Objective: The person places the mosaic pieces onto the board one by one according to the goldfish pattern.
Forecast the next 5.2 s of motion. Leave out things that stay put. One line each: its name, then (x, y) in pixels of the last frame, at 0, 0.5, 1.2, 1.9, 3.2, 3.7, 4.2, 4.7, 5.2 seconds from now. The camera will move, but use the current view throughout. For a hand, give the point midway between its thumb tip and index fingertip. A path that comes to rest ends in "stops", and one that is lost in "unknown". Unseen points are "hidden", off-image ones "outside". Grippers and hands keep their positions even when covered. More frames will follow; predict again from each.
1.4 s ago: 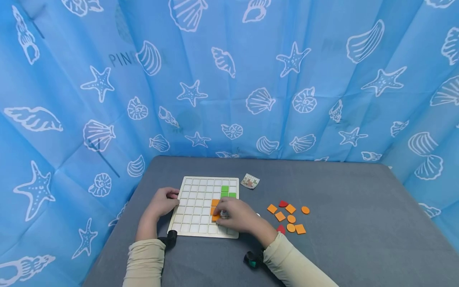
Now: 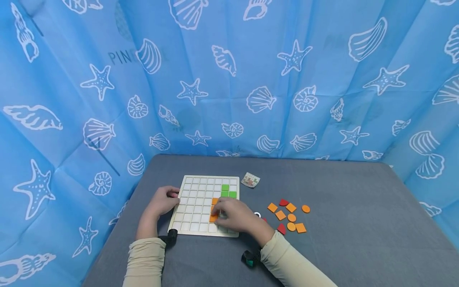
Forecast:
red quarter-circle tile: (265, 220) (265, 220) (265, 220) (262, 222) (232, 216) (222, 218) stops
right hand: (218, 219) (231, 213) (275, 213) (267, 225) (234, 218) (225, 219) stops

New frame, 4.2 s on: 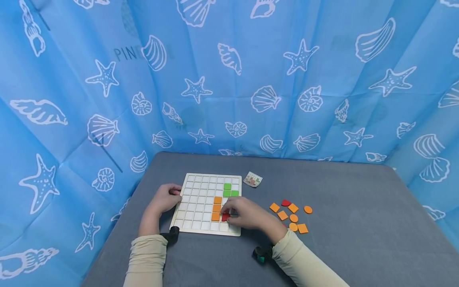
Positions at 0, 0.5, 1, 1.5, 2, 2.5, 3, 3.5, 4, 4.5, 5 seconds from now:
orange square tile: (275, 207) (275, 207) (275, 207) (275, 207) (275, 207) (275, 207) (275, 207) (274, 206) (272, 204) (248, 198) (219, 197)
right hand: (228, 217) (229, 217) (227, 219) (228, 218) (255, 201) (276, 203) (277, 208) (277, 208) (275, 206) (251, 200) (221, 198)

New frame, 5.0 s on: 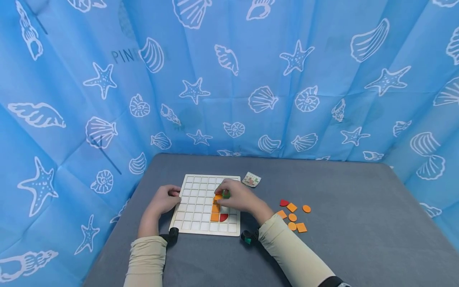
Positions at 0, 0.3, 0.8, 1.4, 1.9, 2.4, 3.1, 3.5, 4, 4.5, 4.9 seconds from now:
orange square tile: (218, 197) (210, 198) stops
right hand: (220, 199) (212, 199) (211, 201) (211, 202) (212, 201) (234, 193) (287, 199) (295, 206) (294, 208) (292, 207) (290, 207)

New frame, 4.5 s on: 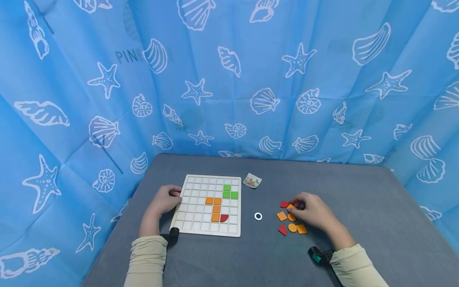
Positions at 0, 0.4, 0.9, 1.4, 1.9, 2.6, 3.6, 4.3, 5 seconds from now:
orange square tile: (291, 208) (289, 208) (288, 207) (278, 201) (249, 197) (212, 207) (208, 209) stops
right hand: (293, 208) (290, 209) (290, 209) (280, 203) (251, 199) (214, 208) (211, 209) (225, 206) (267, 210)

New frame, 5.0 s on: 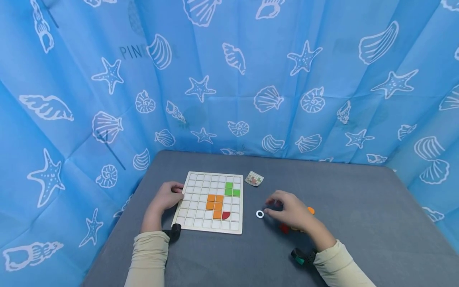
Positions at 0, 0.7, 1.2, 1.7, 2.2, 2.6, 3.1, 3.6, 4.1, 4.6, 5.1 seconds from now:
orange square tile: (284, 214) (284, 214) (283, 214) (281, 214) (279, 213) (268, 209) (246, 206) (223, 209) (209, 213) stops
right hand: (270, 209) (289, 215) (286, 216) (284, 215) (282, 215) (272, 212) (249, 208) (226, 210) (212, 216) stops

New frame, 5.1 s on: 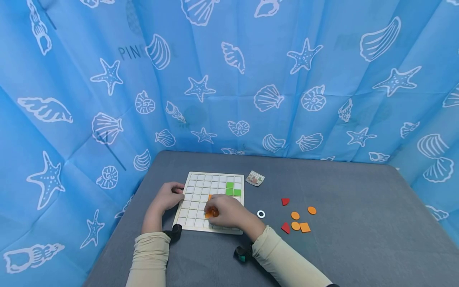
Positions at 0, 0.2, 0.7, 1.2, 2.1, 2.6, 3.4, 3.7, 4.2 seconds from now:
red wedge-shaped tile: (285, 228) (285, 228) (285, 228) (285, 228) (285, 228) (285, 228) (284, 228) (282, 226) (275, 222)
right hand: (211, 218) (212, 217) (219, 214) (259, 204) (295, 219) (291, 227) (284, 228) (282, 227) (275, 224)

